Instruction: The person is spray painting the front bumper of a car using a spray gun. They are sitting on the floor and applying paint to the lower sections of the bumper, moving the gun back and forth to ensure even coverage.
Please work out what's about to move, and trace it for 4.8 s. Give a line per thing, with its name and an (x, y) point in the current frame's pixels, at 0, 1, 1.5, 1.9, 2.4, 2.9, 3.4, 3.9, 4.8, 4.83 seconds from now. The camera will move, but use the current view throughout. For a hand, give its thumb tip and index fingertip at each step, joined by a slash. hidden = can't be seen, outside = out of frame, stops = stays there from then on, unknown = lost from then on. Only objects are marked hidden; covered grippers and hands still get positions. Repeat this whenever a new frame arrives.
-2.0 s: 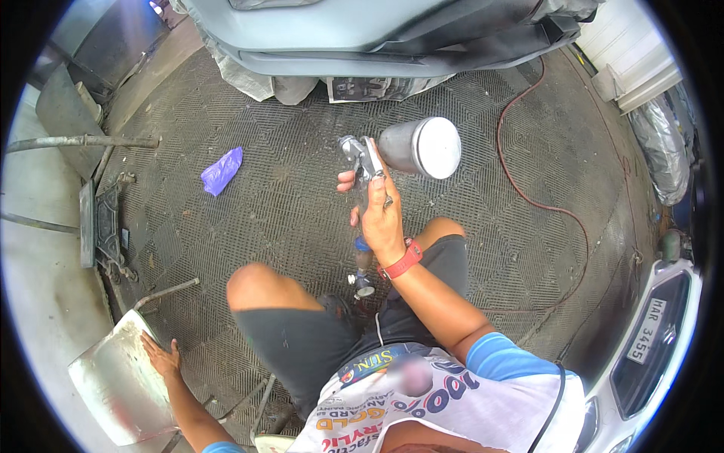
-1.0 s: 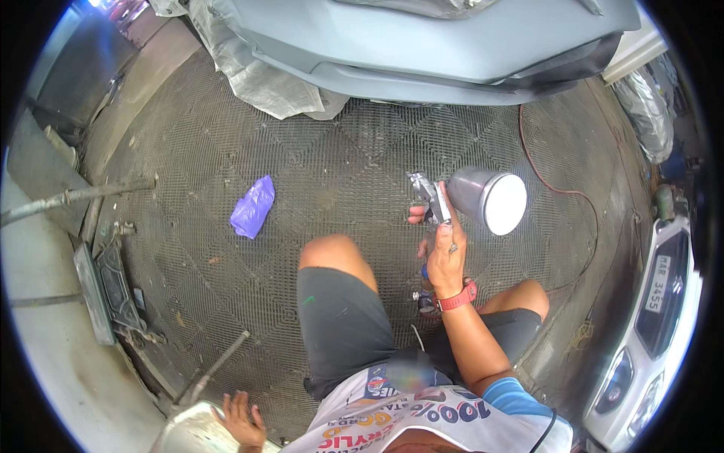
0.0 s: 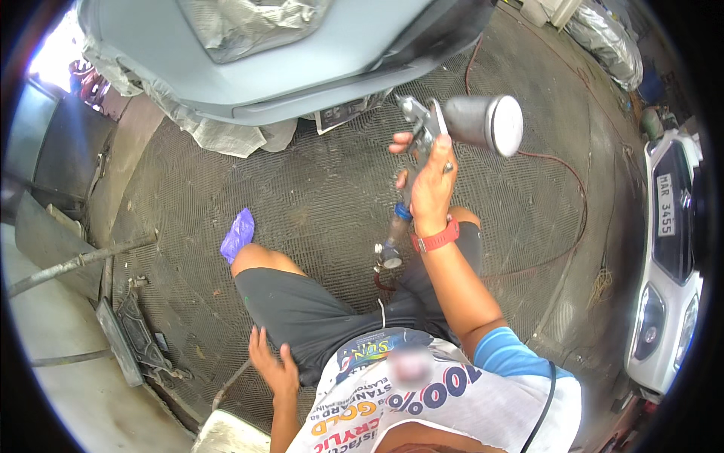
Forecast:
metal spray gun with paint cup: (436, 127) (439, 115) (429, 115) (430, 110) (433, 110) (438, 104) (518, 85) (512, 62) (549, 41) (552, 40)
right hand: (446, 134)/(426, 111) (458, 108)/(418, 105) (445, 110)/(412, 106) (448, 104)/(413, 102) (450, 105)/(413, 102) (455, 101)/(417, 98) (537, 79)/(499, 70) (534, 58)/(488, 55) (570, 33)/(527, 31) (571, 31)/(529, 29)

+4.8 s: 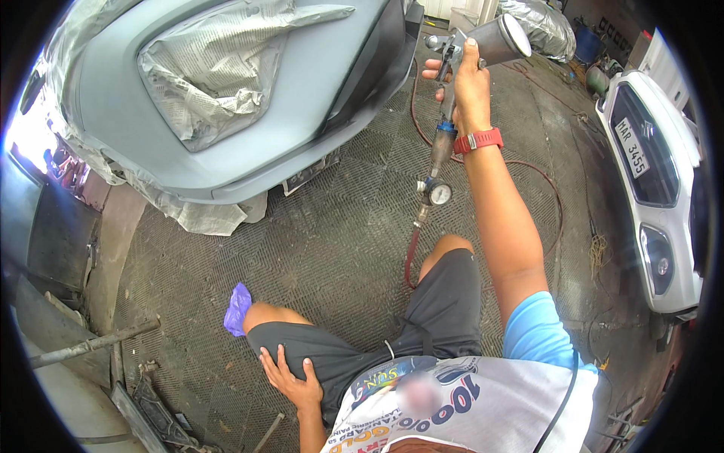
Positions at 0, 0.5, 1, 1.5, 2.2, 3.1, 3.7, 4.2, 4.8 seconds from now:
metal spray gun with paint cup: (459, 54) (445, 29) (452, 6) (452, 86) (418, 119) (376, 165) (275, 204) (288, 187) (298, 173)
right hand: (472, 39)/(438, 53) (459, 13)/(426, 30) outside (471, 72)/(434, 76) (428, 114)/(402, 118) (383, 167)/(362, 168) (269, 214)/(264, 200) (291, 179)/(277, 197) (302, 164)/(289, 185)

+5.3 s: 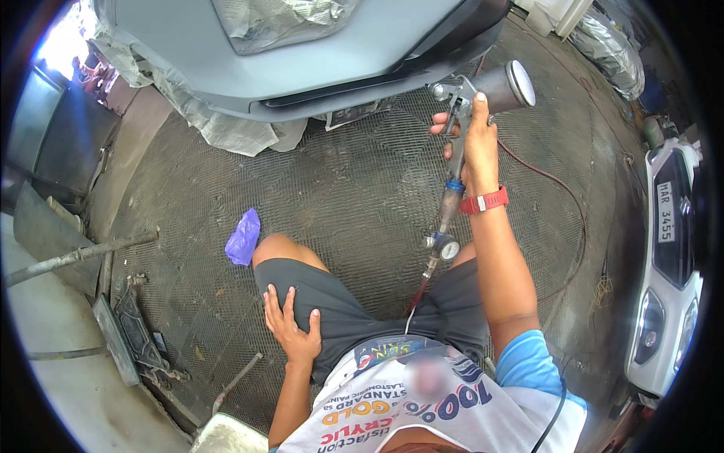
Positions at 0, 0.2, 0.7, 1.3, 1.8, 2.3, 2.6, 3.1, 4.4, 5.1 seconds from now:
metal spray gun with paint cup: (468, 101) (492, 101) (477, 111) (519, 97) (481, 116) (464, 125) (385, 133) (370, 143) (378, 167) (426, 157)
right hand: (481, 93)/(448, 105) (504, 95)/(475, 101) (491, 108)/(456, 106) (530, 89)/(504, 89) (494, 114)/(462, 111) (473, 125)/(445, 122) (382, 140)/(371, 128) (367, 156)/(360, 138) (374, 187)/(370, 157) (421, 164)/(424, 147)

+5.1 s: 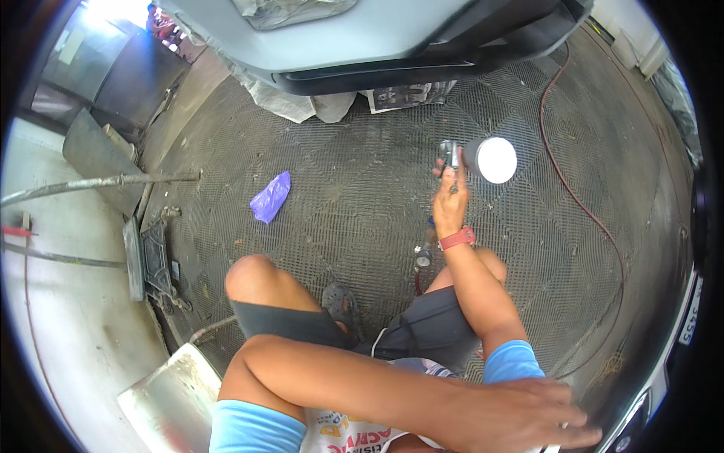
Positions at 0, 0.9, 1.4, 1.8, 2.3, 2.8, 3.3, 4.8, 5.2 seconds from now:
metal spray gun with paint cup: (457, 160) (392, 161) (311, 150) (286, 134) (277, 128) (275, 131) (266, 137) (267, 131) (238, 107)
left hand: outside/(573, 451) (328, 257)/(354, 248) (251, 143)/(264, 140) (239, 147)/(251, 142) (227, 148)/(240, 143) (224, 149)/(236, 144) (229, 148)/(241, 144) (236, 147)/(249, 143) (236, 147)/(248, 143)
right hand: (448, 166)/(459, 148) (381, 176)/(400, 148) (296, 163)/(322, 141) (274, 143)/(294, 124) (266, 136)/(285, 114) (262, 139)/(283, 119) (255, 139)/(273, 132) (258, 139)/(276, 130) (229, 106)/(243, 109)

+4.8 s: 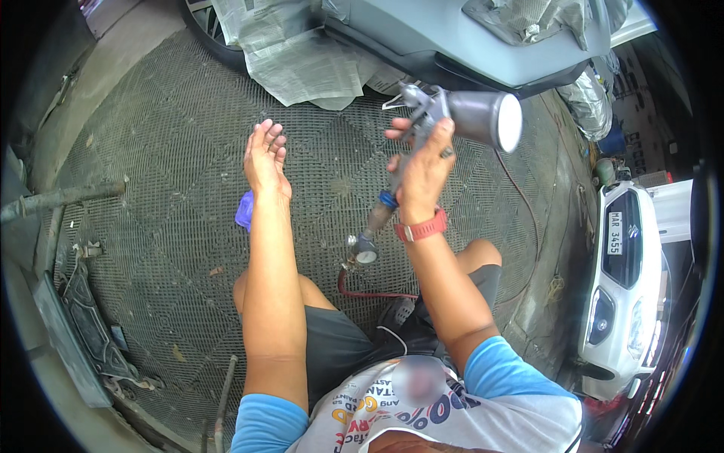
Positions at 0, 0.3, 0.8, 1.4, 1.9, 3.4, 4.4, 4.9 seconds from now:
metal spray gun with paint cup: (433, 113) (366, 64) (468, 146) (466, 128) (464, 125) (524, 148) (547, 141) (513, 113)
left hand: (258, 124)/(268, 121) (259, 124)/(270, 121) (257, 125)/(268, 121) (262, 123)/(273, 120) (267, 122)/(279, 120) (272, 123)/(282, 121) (296, 119)/(304, 118) (305, 118)/(311, 117)
right hand: (454, 123)/(420, 112) (378, 59)/(348, 68) (485, 149)/(451, 133) (485, 139)/(448, 120) (488, 135)/(448, 111) (539, 152)/(515, 135) (560, 136)/(536, 132) (533, 107)/(495, 99)

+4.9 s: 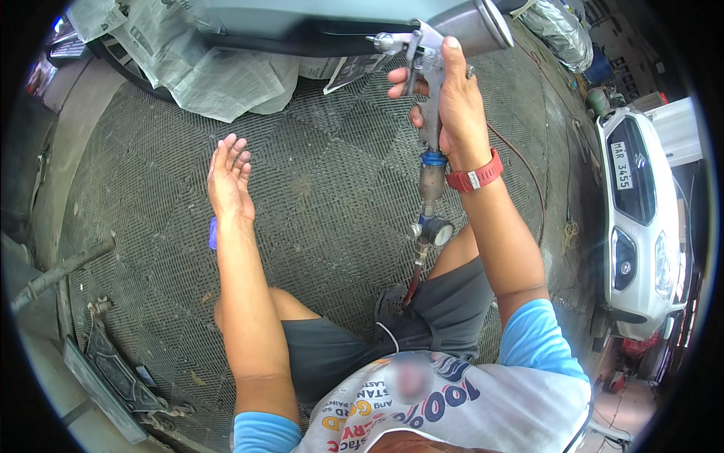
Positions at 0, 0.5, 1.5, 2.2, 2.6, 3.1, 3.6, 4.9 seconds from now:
metal spray gun with paint cup: (432, 54) (449, 53) (469, 81) (417, 97) (479, 84) (422, 103) (354, 118) (412, 99)
left hand: (221, 141)/(232, 135) (218, 141)/(231, 135) (226, 141)/(238, 134) (224, 141)/(237, 135) (226, 146)/(243, 136) (226, 150)/(247, 138) (196, 161)/(221, 146) (183, 187)/(205, 166)
right hand: (452, 38)/(409, 46) (467, 34)/(428, 48) (485, 75)/(451, 79) (417, 105)/(399, 103) (473, 85)/(468, 87) (409, 119)/(423, 90) (343, 137)/(354, 98) (395, 109)/(415, 82)

